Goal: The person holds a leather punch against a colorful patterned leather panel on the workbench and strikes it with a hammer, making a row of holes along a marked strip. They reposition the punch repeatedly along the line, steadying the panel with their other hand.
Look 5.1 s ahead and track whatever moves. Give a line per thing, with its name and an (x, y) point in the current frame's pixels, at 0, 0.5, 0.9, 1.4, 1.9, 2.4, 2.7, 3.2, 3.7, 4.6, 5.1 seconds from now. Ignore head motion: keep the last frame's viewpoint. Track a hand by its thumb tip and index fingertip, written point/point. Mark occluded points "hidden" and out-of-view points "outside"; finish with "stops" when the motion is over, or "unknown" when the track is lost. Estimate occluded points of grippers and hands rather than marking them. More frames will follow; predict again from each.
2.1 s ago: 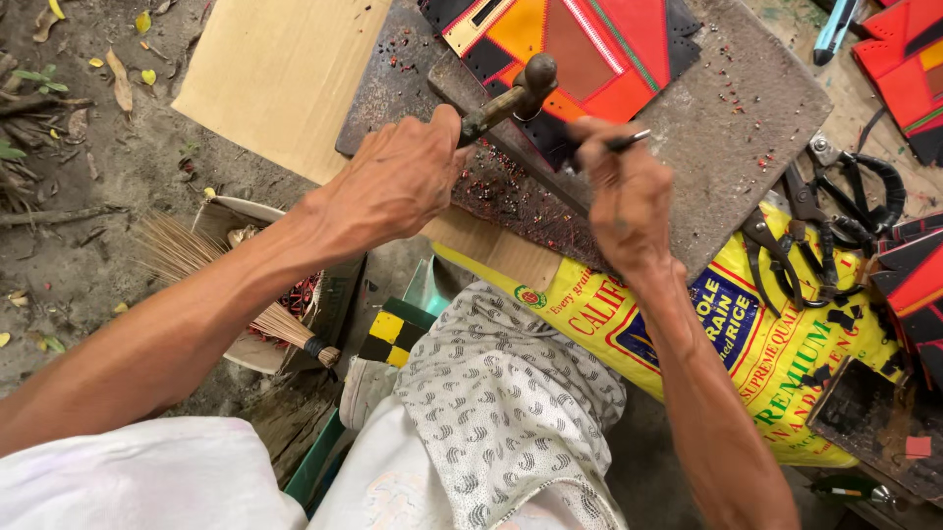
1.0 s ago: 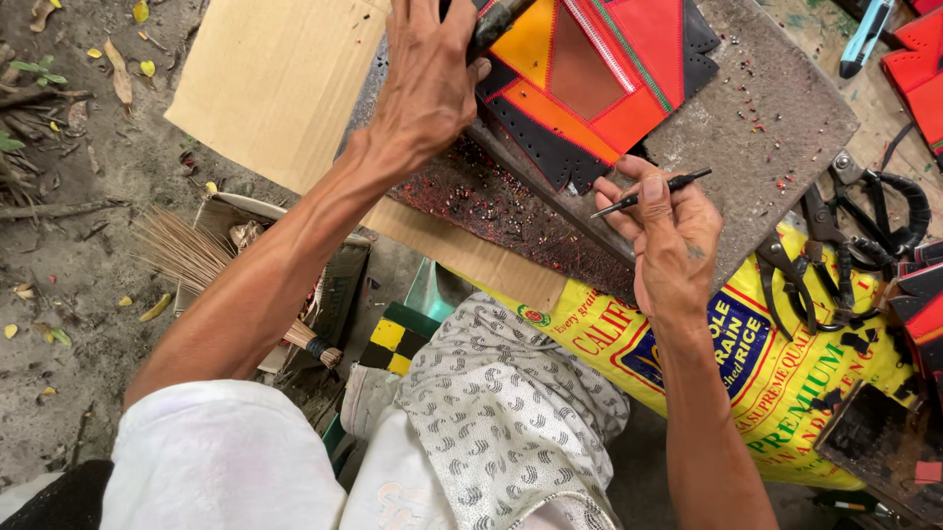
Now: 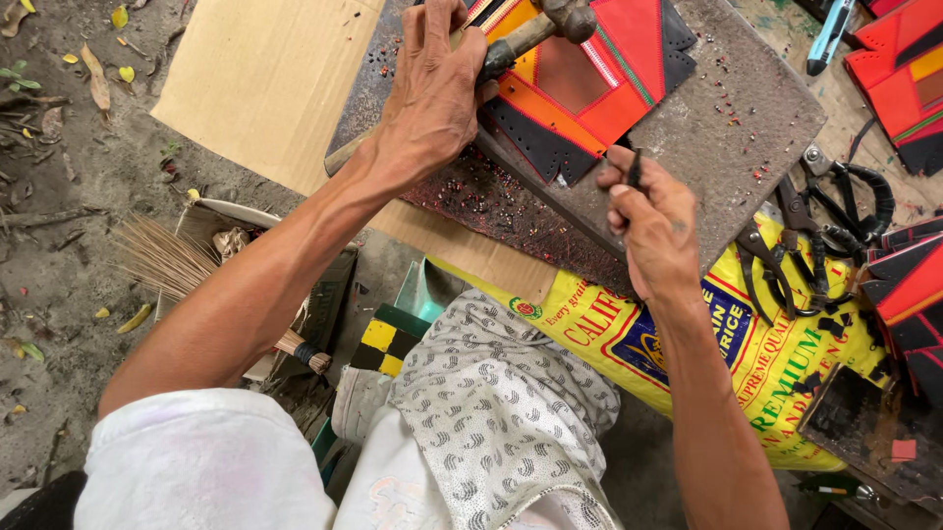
ball-peen hammer with wooden handle: (516, 43) (518, 39) (516, 33) (540, 80) (547, 87) (550, 89) (550, 93) (549, 93) (527, 49) (605, 98) (681, 74)
slim black metal leather punch: (635, 171) (636, 144) (627, 140) (628, 145) (646, 143) (620, 147) (597, 152) (595, 151) (595, 154) (590, 151) (596, 141)
colorful patchwork leather panel with zipper: (570, 59) (574, 55) (578, 50) (577, 60) (586, 72) stops
left hand: (483, 83)/(470, 49) (484, 83)/(473, 48) (498, 94)/(477, 53) (522, 132)/(508, 87) (522, 131)/(507, 93) (523, 139)/(507, 99) (523, 140)/(509, 103) (523, 139)/(509, 102) (529, 104)/(489, 74) (583, 159)/(512, 137) (645, 109)/(602, 79)
right hand: (618, 192)/(612, 158) (592, 147)/(617, 134) (577, 152)/(617, 136) (581, 155)/(618, 139) (637, 133)/(619, 148) (600, 142)/(607, 138) (576, 150)/(589, 155) (574, 150)/(586, 155) (569, 159)/(578, 163) (567, 159)/(579, 157) (570, 152)/(579, 149)

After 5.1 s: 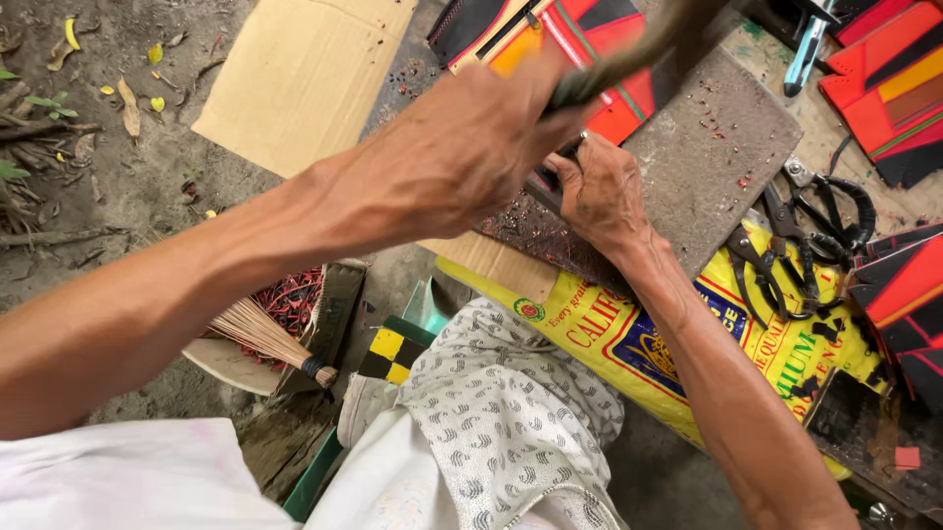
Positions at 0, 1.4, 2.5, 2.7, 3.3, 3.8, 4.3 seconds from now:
ball-peen hammer with wooden handle: (604, 77) (490, 146) (591, 25) (575, 88) (481, 121) (441, 63) (474, 20)
slim black metal leather punch: (572, 144) (568, 143) (558, 146) (557, 145) (535, 220) (699, 66) (674, 219)
colorful patchwork leather panel with zipper: (567, 50) (567, 50) (567, 50) (567, 50) (567, 50) (557, 53) (581, 94)
left hand: (578, 100)/(553, 83) (474, 174)/(441, 170) (546, 95)/(502, 72) (555, 131)/(517, 105) (461, 158)/(429, 159) (465, 100)/(464, 90) (494, 61)/(493, 50)
right hand: (550, 154)/(557, 152) (554, 145)/(556, 153) (539, 154)/(556, 156) (540, 151)/(559, 157) (516, 233)/(516, 220) (680, 65)/(684, 97) (681, 203)/(651, 212)

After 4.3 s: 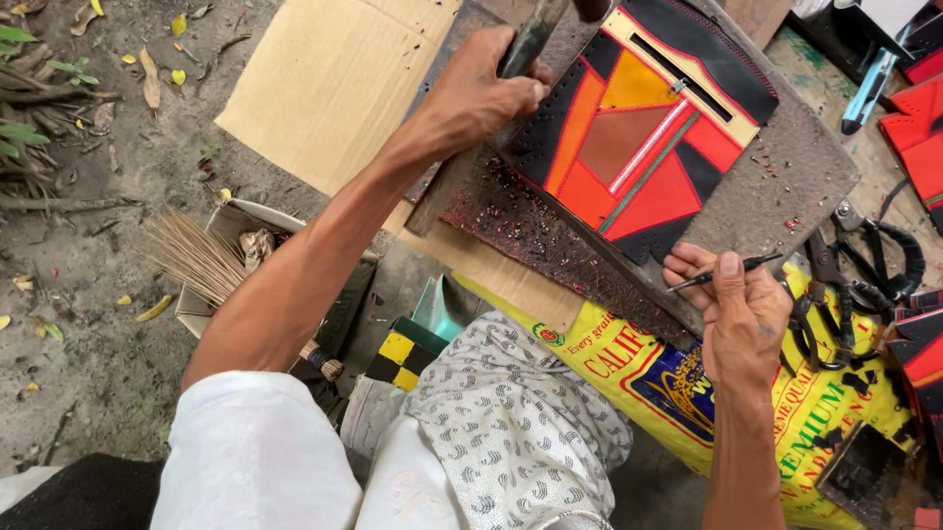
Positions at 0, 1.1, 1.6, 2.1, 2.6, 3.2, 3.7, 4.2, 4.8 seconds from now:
ball-peen hammer with wooden handle: (528, 41) (521, 48) (550, 54) (556, 58) (535, 47) (473, 47) (546, 110) (556, 77) (567, 54)
slim black metal leather punch: (725, 271) (630, 139) (628, 142) (620, 129) (581, 133) (580, 129) (570, 134) (562, 132) (562, 133)
colorful patchwork leather panel with zipper: (639, 132) (660, 107) stops
left hand: (546, 88)/(545, 74) (535, 103)/(528, 86) (557, 112)/(529, 90) (544, 117)/(533, 87) (533, 85)/(522, 55) (493, 88)/(449, 78) (547, 145)/(484, 136) (526, 122)/(485, 110) (527, 126)/(492, 104)
right hand: (735, 255)/(700, 258) (636, 122)/(615, 135) (634, 128)/(616, 140) (613, 120)/(601, 130) (564, 130)/(565, 138) (556, 131)/(564, 141) (551, 131)/(559, 136) (541, 131)/(554, 133) (540, 134)/(554, 137)

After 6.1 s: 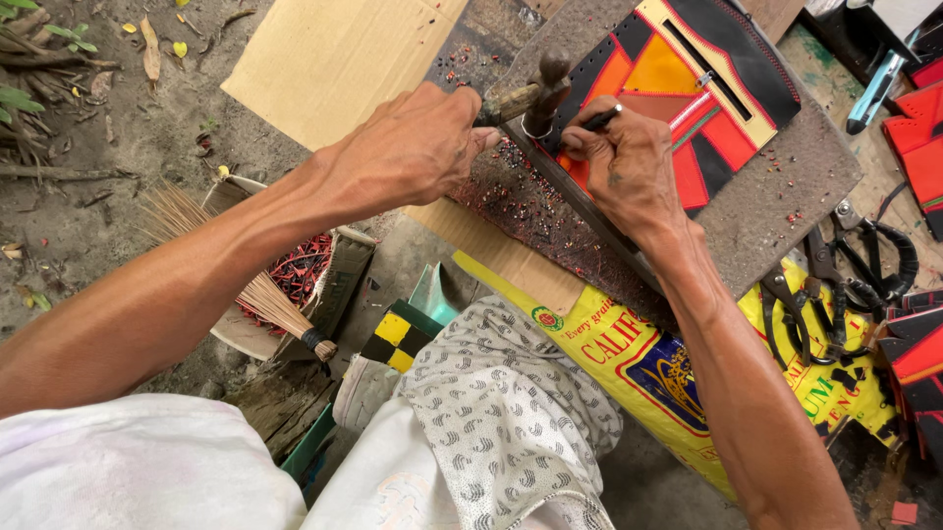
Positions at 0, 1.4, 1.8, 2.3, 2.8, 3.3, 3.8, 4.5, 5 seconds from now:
ball-peen hammer with wooden handle: (511, 105) (571, 82) (568, 91) (505, 114) (505, 115) (504, 115) (500, 116) (579, 111) (613, 77)
slim black metal leather punch: (595, 122) (583, 125) (580, 128) (596, 120) (612, 141) (610, 142) (604, 140) (591, 136) (592, 138)
left hand: (493, 138)/(448, 134) (545, 117)/(499, 99) (565, 107)/(515, 98) (485, 152)/(450, 142) (486, 153)/(448, 140) (482, 151)/(442, 145) (478, 153)/(444, 140) (562, 132)/(516, 116) (581, 124)/(531, 104)
right hand: (578, 124)/(577, 137) (559, 128)/(573, 131) (558, 134)/(570, 135) (565, 119)/(586, 136) (602, 133)/(595, 144) (598, 134)/(593, 143) (584, 135)/(592, 147) (572, 136)/(584, 138) (567, 138)/(582, 145)

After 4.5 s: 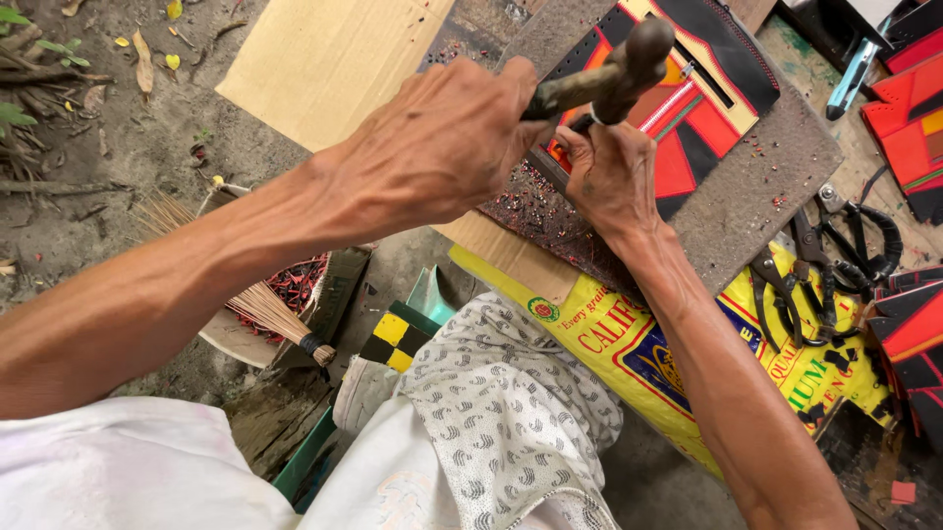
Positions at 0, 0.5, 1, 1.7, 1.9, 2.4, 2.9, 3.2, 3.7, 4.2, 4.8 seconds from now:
ball-peen hammer with wooden handle: (567, 93) (599, 57) (551, 81) (509, 103) (509, 105) (508, 105) (507, 105) (507, 105) (514, 102) (520, 12) (498, 3)
slim black metal leather punch: (581, 125) (582, 128) (582, 124) (588, 112) (592, 120) (599, 124) (609, 133) (606, 137) (604, 133) (747, 196) (628, 130)
colorful patchwork leather panel with zipper: (657, 96) (657, 96) (657, 96) (657, 96) (657, 96) (657, 96) (657, 96) (657, 96) (657, 96) (648, 93) (621, 62)
left hand: (552, 114)/(506, 101) (569, 104)/(521, 87) (593, 52)/(578, 36) (494, 135)/(454, 130) (490, 137)/(452, 134) (490, 141)/(451, 137) (486, 139)/(449, 137) (486, 141)/(447, 136) (492, 132)/(453, 126) (525, 54)/(515, 40) (498, 50)/(489, 31)
right hand: (562, 126)/(574, 128) (558, 128)/(572, 135) (561, 126)/(574, 130) (565, 113)/(582, 124) (574, 123)/(577, 131) (581, 122)/(581, 134) (592, 126)/(590, 140) (587, 132)/(585, 147) (584, 132)/(586, 142) (717, 183)/(721, 179) (588, 159)/(620, 105)

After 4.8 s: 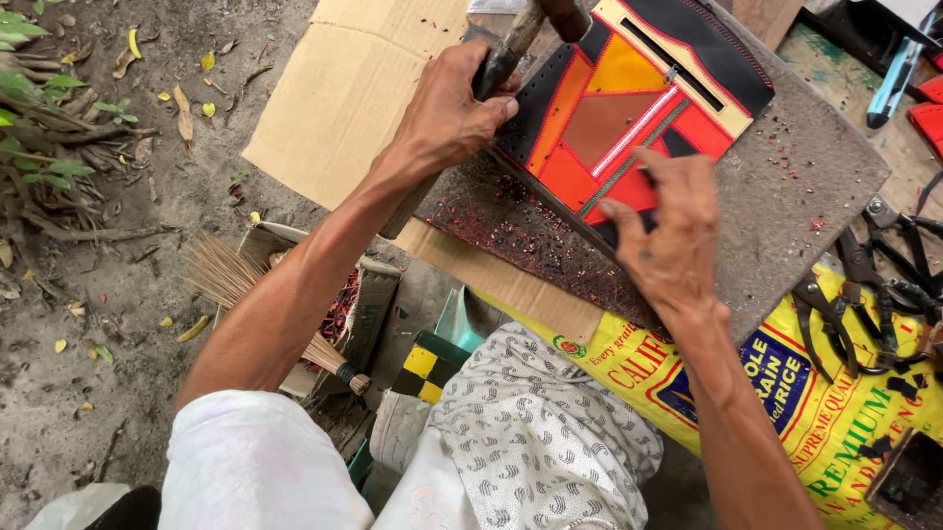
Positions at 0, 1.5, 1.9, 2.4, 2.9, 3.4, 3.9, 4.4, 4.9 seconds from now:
ball-peen hammer with wooden handle: (504, 59) (535, 63) (538, 63) (534, 61) (500, 70) stops
slim black metal leather punch: (648, 177) (584, 195) (574, 194) hidden hidden hidden (641, 147) (602, 147) (588, 150)
left hand: (507, 104)/(497, 87) (532, 110)/(512, 82) (530, 112)/(513, 87) (532, 114)/(514, 85) (534, 136)/(477, 104) (524, 134)/(474, 114) stops
right hand: (608, 207)/(638, 153) (571, 208)/(572, 161) (572, 209)/(564, 141) (574, 207)/(535, 156) (587, 216)/(537, 157) (531, 275)/(504, 235) (607, 148)/(624, 139) (590, 138)/(591, 147) (573, 143)/(577, 150)

